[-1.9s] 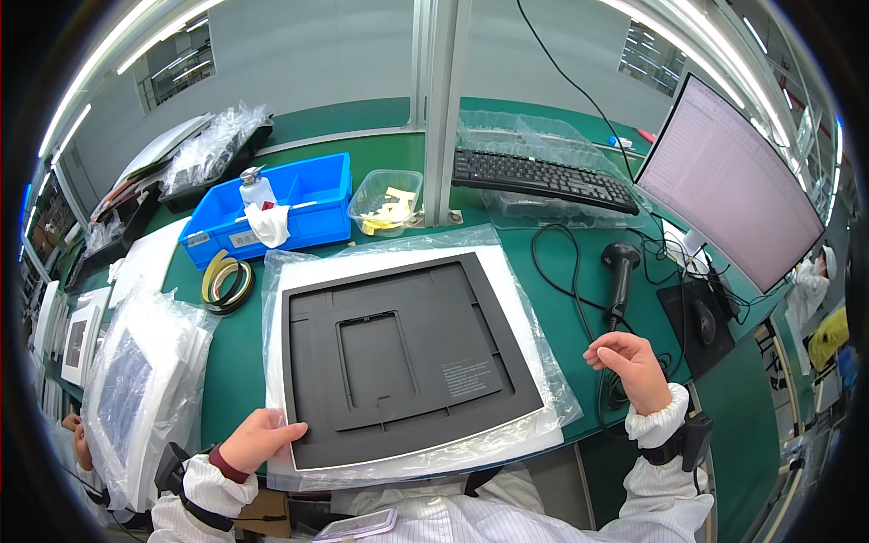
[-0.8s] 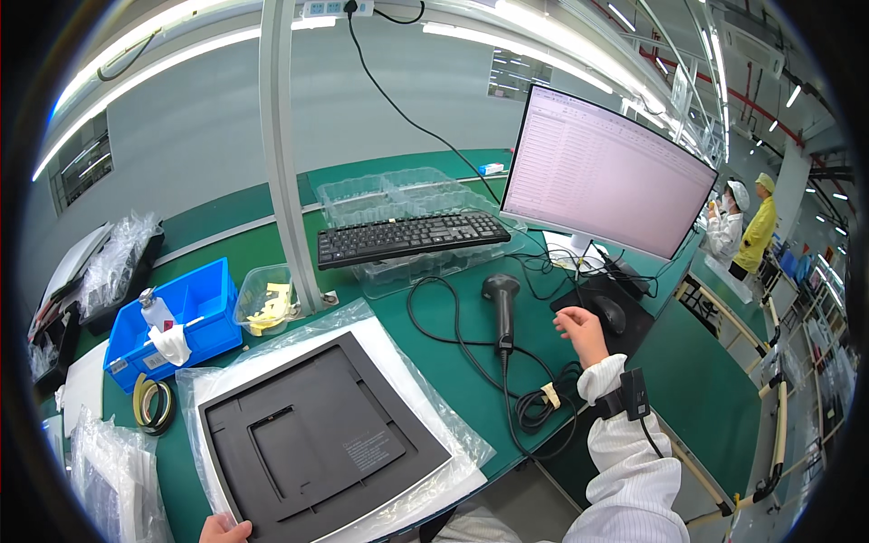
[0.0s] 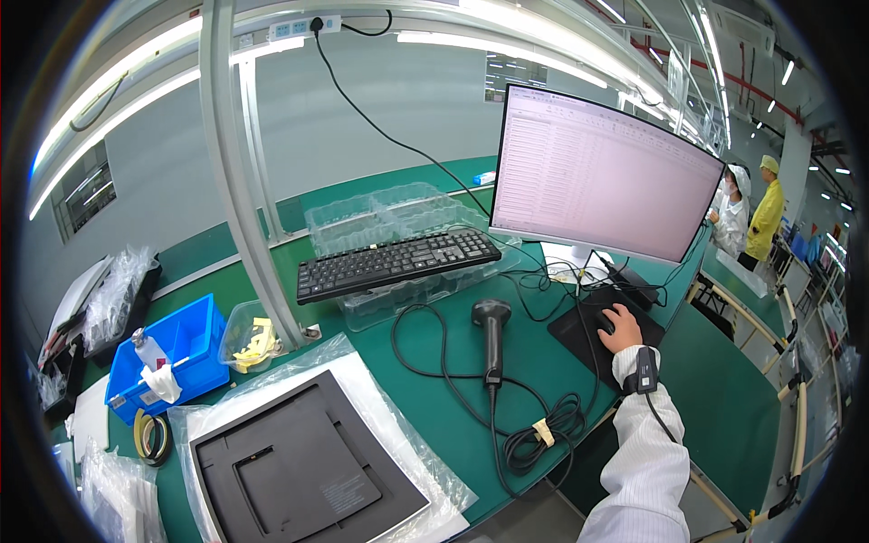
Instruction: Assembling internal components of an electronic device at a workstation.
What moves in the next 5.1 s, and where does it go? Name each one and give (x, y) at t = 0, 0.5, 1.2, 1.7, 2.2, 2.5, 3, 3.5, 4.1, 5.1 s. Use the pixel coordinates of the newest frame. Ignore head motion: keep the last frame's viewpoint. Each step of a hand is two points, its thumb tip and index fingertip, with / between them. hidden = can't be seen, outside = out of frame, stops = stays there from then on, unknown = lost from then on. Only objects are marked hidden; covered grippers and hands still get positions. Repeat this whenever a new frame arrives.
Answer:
black computer mouse: (608, 316) (613, 324) (613, 326) (613, 325) (612, 325) (612, 324) (612, 323) (619, 331) stops
right hand: (602, 333)/(607, 312) (607, 336)/(614, 316) (607, 336)/(613, 317) (608, 336)/(614, 317) (607, 336)/(614, 316) (607, 336)/(614, 316) (607, 335)/(615, 316) (528, 270)/(512, 243) (484, 258)/(466, 237) (491, 258)/(473, 238)

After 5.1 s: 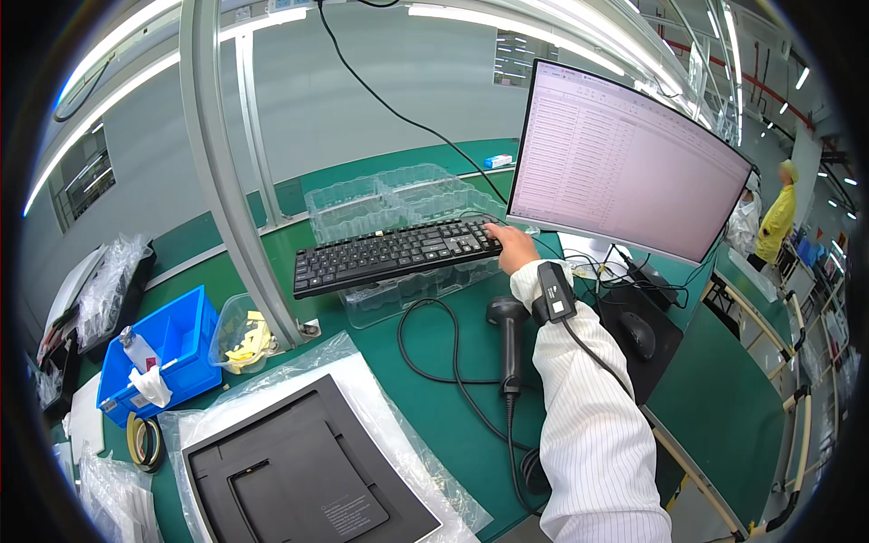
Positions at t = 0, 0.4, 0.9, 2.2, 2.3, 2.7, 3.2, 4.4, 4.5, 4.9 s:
right hand: (506, 249)/(488, 227) (514, 248)/(495, 225) (515, 250)/(498, 227) (495, 247)/(474, 225) (495, 247)/(474, 224) (502, 247)/(484, 228) (618, 325)/(623, 309) (623, 335)/(632, 316) stops

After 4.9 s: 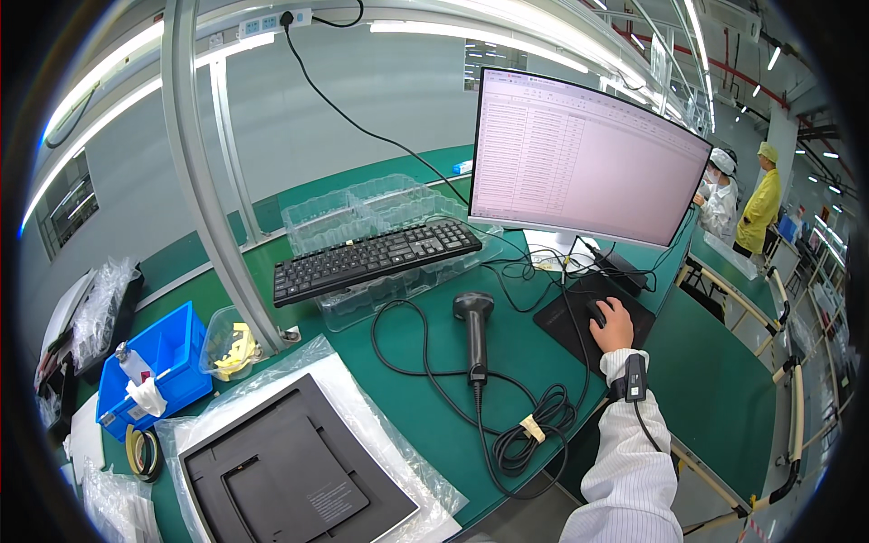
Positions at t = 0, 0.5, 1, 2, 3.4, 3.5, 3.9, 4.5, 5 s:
right hand: (594, 323)/(600, 304) (596, 316)/(605, 298) (499, 245)/(484, 220) (419, 244)/(394, 229) (416, 246)/(394, 228) (418, 243)/(396, 223) (561, 292)/(555, 275) (592, 325)/(601, 304) (591, 325)/(597, 305)

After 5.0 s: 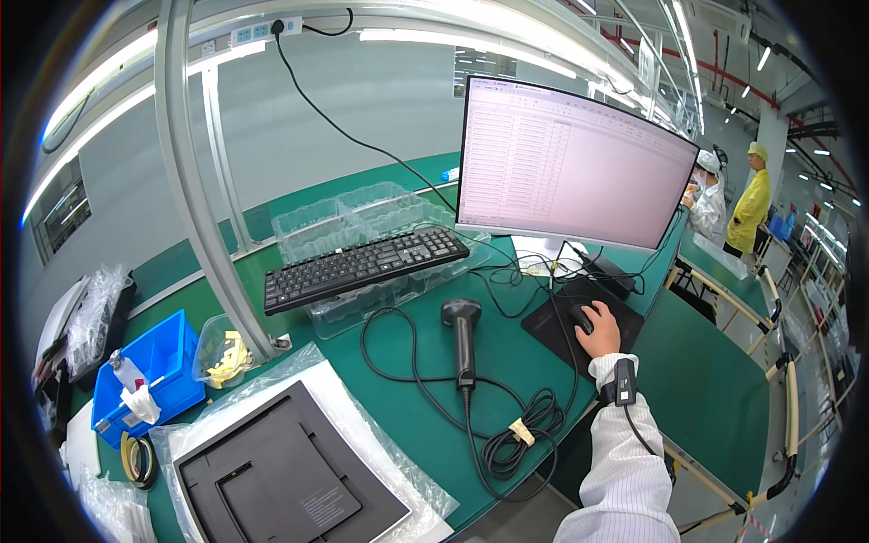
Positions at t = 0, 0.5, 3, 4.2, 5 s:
black-backed device panel with clear plastic bag: (280, 474) (280, 474) (271, 472) (349, 464) (764, 231)
left hand: outside outside (177, 536)/(187, 521) outside (228, 522)/(238, 526)
right hand: (579, 329)/(585, 309) (579, 329)/(586, 308) outside (428, 501)/(409, 495) (778, 232)/(774, 232)

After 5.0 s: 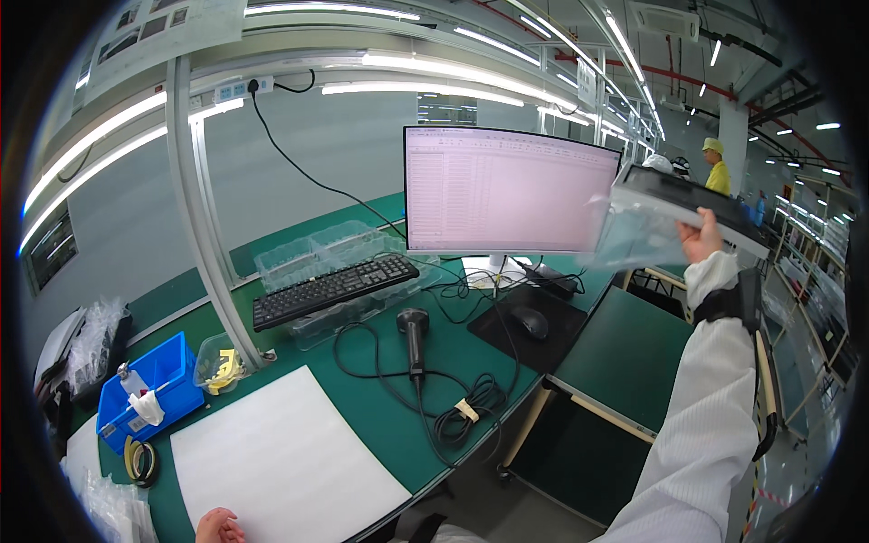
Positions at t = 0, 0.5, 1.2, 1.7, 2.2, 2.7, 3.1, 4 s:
black-backed device panel with clear plastic bag: (686, 210) (672, 312) (657, 351) (650, 357) (650, 357) hidden hidden hidden
empty clear plastic bag: (115, 513) (115, 513) (115, 513) (115, 513) (115, 513) (115, 513) hidden (239, 483)
left hand: (222, 510)/(232, 514) (222, 515)/(230, 518) (220, 517)/(226, 521) (225, 520)/(232, 525) outside unknown
right hand: (699, 208)/(697, 209) (681, 326)/(679, 324) (664, 367)/(656, 367) (637, 348)/(633, 351) (288, 442)/(289, 452) (249, 501)/(253, 506) (250, 502)/(255, 508) (333, 367)/(317, 397)

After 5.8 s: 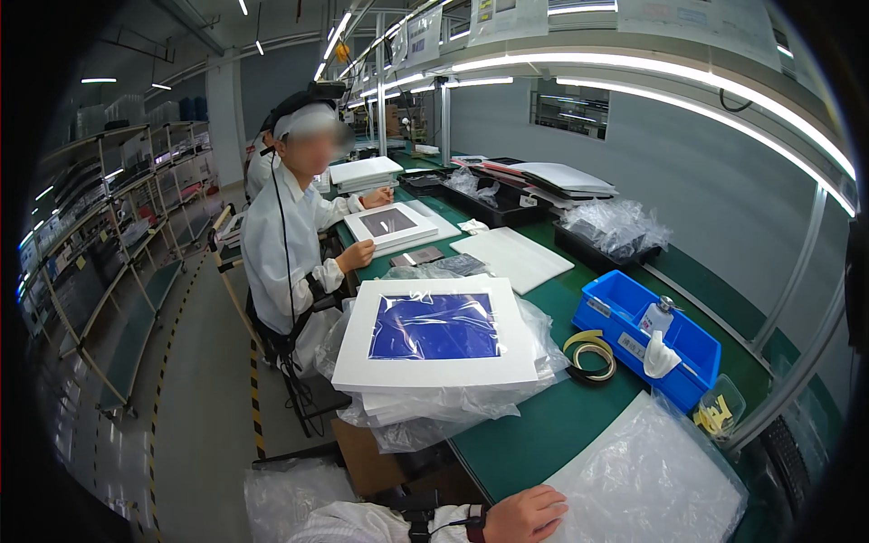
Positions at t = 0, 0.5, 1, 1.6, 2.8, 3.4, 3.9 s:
left hand: (560, 522)/(565, 512) (557, 522)/(562, 512) (557, 520)/(566, 509) (554, 524)/(557, 514) (345, 355)/(332, 349) (342, 351)/(350, 359) (344, 351)/(352, 354)

